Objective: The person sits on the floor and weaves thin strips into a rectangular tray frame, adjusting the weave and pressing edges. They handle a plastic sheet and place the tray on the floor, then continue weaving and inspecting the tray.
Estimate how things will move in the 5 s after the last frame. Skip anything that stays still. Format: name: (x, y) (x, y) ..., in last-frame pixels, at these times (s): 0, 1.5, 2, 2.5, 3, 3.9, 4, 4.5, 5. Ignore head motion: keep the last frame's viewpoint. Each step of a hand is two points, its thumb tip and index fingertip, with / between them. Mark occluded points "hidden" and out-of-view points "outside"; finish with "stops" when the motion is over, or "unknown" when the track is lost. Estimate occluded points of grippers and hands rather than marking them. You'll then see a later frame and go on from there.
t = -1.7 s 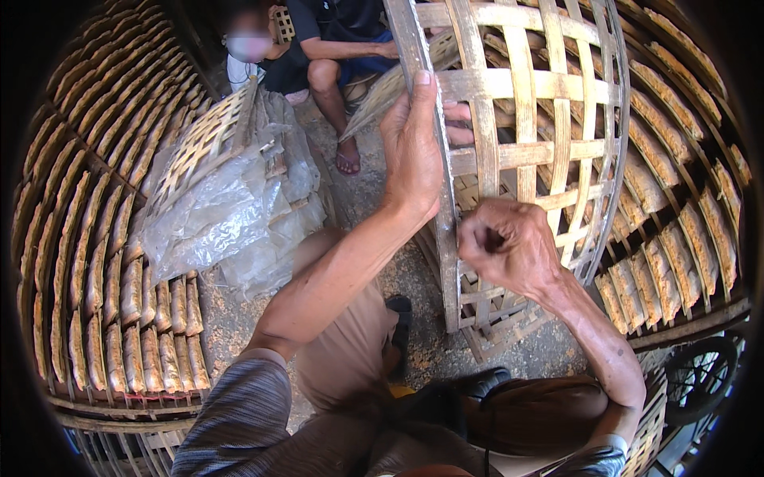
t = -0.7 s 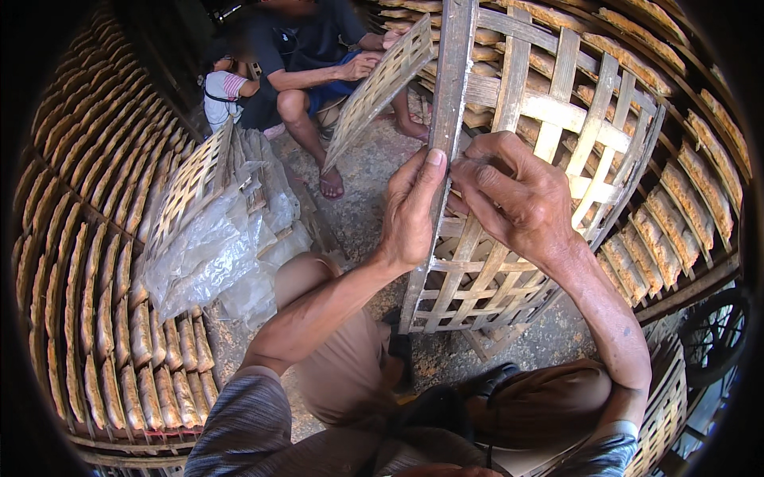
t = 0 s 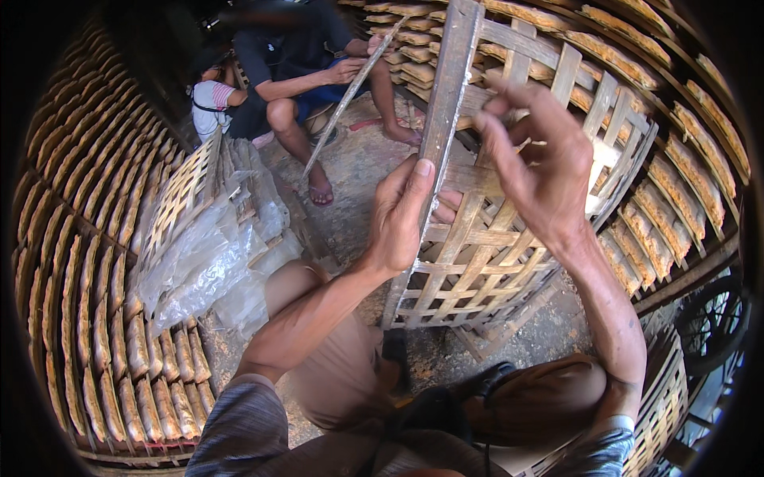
woven bamboo tray: (519, 185) (521, 201) (505, 196) (486, 186) (528, 186) (555, 143) (559, 148) (562, 156) (574, 188)
left hand: (421, 159)/(456, 170) (410, 151)/(444, 169) (414, 155)/(444, 174) (378, 133)/(416, 146) (407, 111)/(439, 121) (459, 171)/(455, 166) (468, 173)/(465, 167) (486, 201)/(480, 191) (470, 175)/(473, 171)
right hand: (481, 117)/(484, 88) (448, 220)/(440, 200) (442, 225)/(441, 212) (488, 209)/(487, 184) (660, 142)/(642, 159) (689, 157)/(679, 147) (693, 170)/(682, 159) (688, 172)/(677, 161) (693, 175)/(679, 174)

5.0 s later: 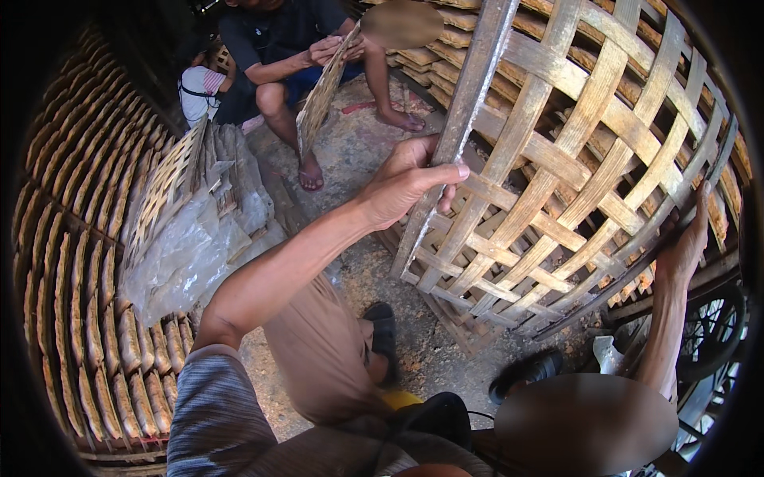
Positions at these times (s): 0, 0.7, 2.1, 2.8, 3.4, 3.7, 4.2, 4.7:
woven bamboo tray: (575, 191) (573, 186) (543, 188) (536, 185) (533, 188) (537, 185) (538, 189) (537, 182)
left hand: (464, 172)/(467, 167) (455, 151)/(460, 146) (430, 174)/(428, 161) (422, 168)/(435, 151) (432, 180)/(432, 162) (432, 164)/(436, 145) (434, 182)/(430, 165) (427, 159)/(431, 148)
right hand: (700, 187)/(685, 183) (699, 182)/(680, 179) (679, 170)/(660, 167) (679, 183)/(666, 167) (662, 190)/(668, 163) (674, 180)/(664, 169) (679, 176)/(659, 171) (676, 174)/(655, 170)

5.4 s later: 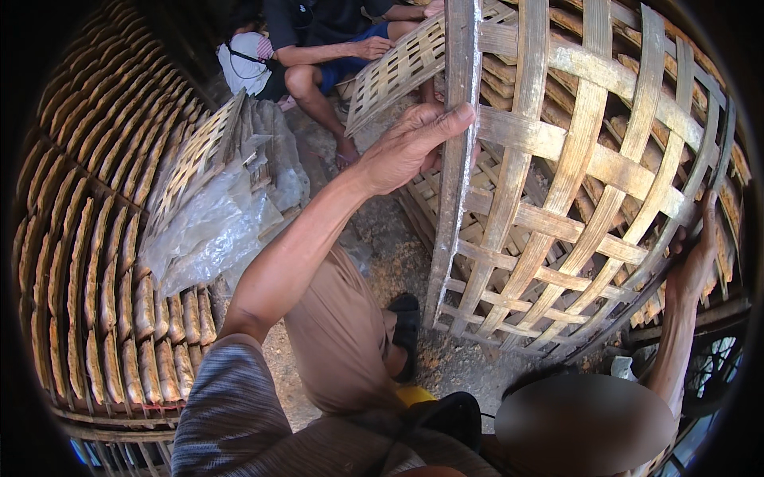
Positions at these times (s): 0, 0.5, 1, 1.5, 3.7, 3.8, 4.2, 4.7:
woven bamboo tray: (578, 181) (588, 202) (587, 198) (594, 203) (570, 193) (573, 194) (571, 203) (573, 205)
left hand: (464, 117)/(477, 142) (491, 187)/(485, 184) (475, 194)/(483, 167) (484, 188)/(485, 185) (461, 193)/(474, 170) (462, 192)/(476, 168) (465, 193)/(476, 165) (467, 199)/(479, 166)
right hand: (702, 207)/(695, 190) (713, 209)/(702, 194) (716, 206)/(700, 197) (726, 212)/(716, 198) unknown

